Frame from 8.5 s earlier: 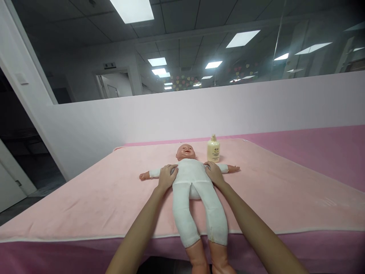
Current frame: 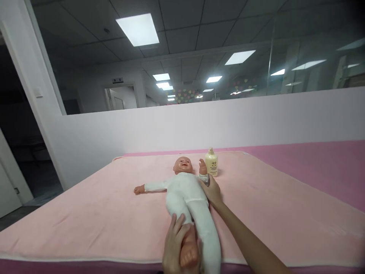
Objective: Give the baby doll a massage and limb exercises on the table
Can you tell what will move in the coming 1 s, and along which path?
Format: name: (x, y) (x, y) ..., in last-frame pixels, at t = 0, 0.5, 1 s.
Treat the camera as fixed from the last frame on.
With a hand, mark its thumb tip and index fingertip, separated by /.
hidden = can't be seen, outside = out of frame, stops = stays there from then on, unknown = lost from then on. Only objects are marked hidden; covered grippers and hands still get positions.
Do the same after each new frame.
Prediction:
right hand: (201, 180)/(204, 176) (216, 176)/(221, 175) (219, 176)/(223, 176)

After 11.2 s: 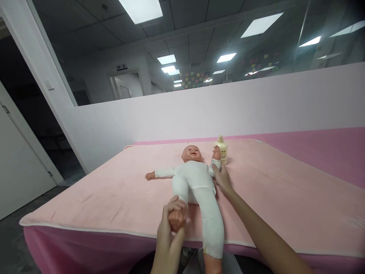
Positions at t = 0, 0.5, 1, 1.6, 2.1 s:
left hand: (187, 222)/(181, 213) (182, 186)/(179, 181) (187, 245)/(179, 232) (179, 234)/(173, 226) (176, 184)/(172, 181)
right hand: (214, 165)/(214, 164) (209, 171)/(207, 164) (220, 164)/(219, 164) (222, 164)/(220, 165) (211, 170)/(210, 163)

